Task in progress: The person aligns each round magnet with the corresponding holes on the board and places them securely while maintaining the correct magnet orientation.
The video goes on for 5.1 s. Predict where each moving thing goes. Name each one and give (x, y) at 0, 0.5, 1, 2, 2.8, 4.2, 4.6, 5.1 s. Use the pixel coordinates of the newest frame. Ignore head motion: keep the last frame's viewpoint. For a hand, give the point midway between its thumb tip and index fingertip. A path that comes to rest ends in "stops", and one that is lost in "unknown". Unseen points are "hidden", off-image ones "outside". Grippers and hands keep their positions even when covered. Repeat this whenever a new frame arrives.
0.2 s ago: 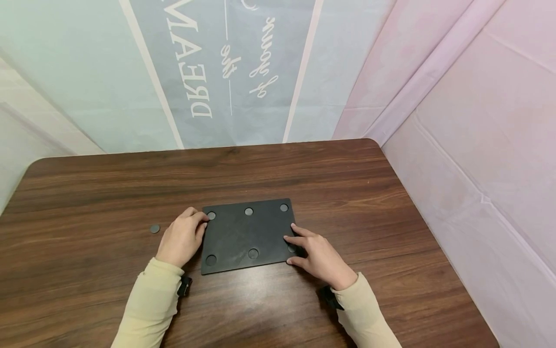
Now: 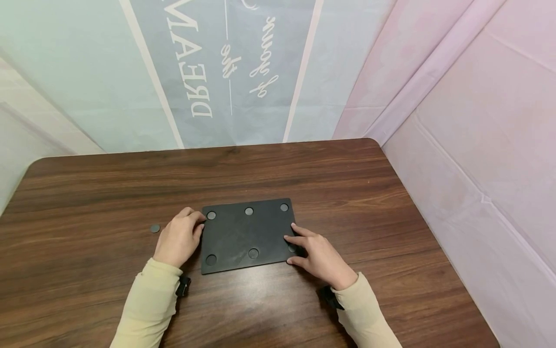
round gray magnet: hidden hidden hidden (185, 231) (193, 234) (203, 248) (206, 251) (211, 254)
left hand: (205, 225) (197, 228) (191, 231) (190, 233) (198, 237) (207, 252) (210, 255) (215, 259)

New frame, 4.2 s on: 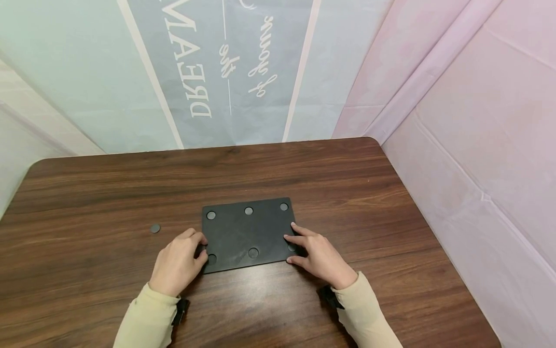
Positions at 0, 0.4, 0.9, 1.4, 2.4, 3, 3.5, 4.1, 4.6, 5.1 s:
round gray magnet: (202, 247) (206, 250) (211, 254) (213, 256) stops
left hand: (207, 251) (210, 255) (214, 259) (217, 260) (217, 261) (216, 262) (202, 248) (187, 238) (173, 235) (167, 233)

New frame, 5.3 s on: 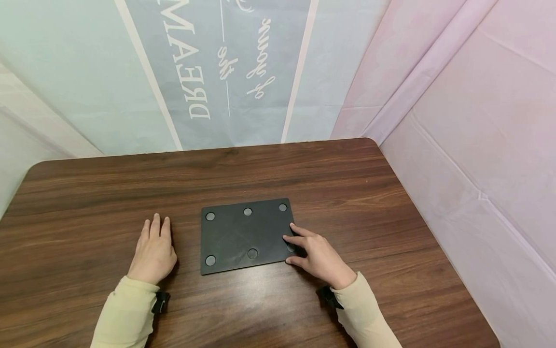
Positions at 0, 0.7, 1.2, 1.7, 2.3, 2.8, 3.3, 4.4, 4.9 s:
round gray magnet: hidden hidden hidden (161, 230) (165, 231) (172, 237) (184, 240) (210, 242) (222, 244)
left hand: (166, 234) (167, 235) (163, 232) (161, 232) (168, 232) (177, 239) (188, 242) (213, 247) (225, 248)

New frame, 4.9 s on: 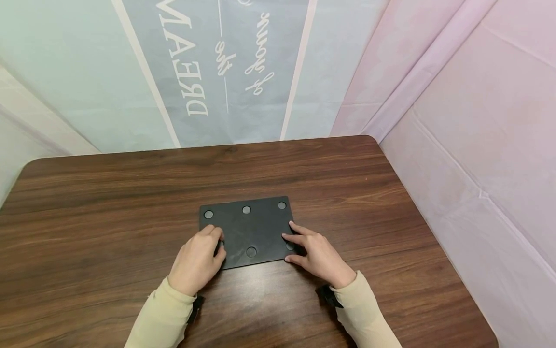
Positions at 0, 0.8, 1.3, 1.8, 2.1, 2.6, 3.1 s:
round gray magnet: (221, 243) (239, 248) (245, 249) (251, 250) stops
left hand: (223, 247) (239, 254) (247, 255) (256, 255) (256, 256) (257, 258) (235, 257)

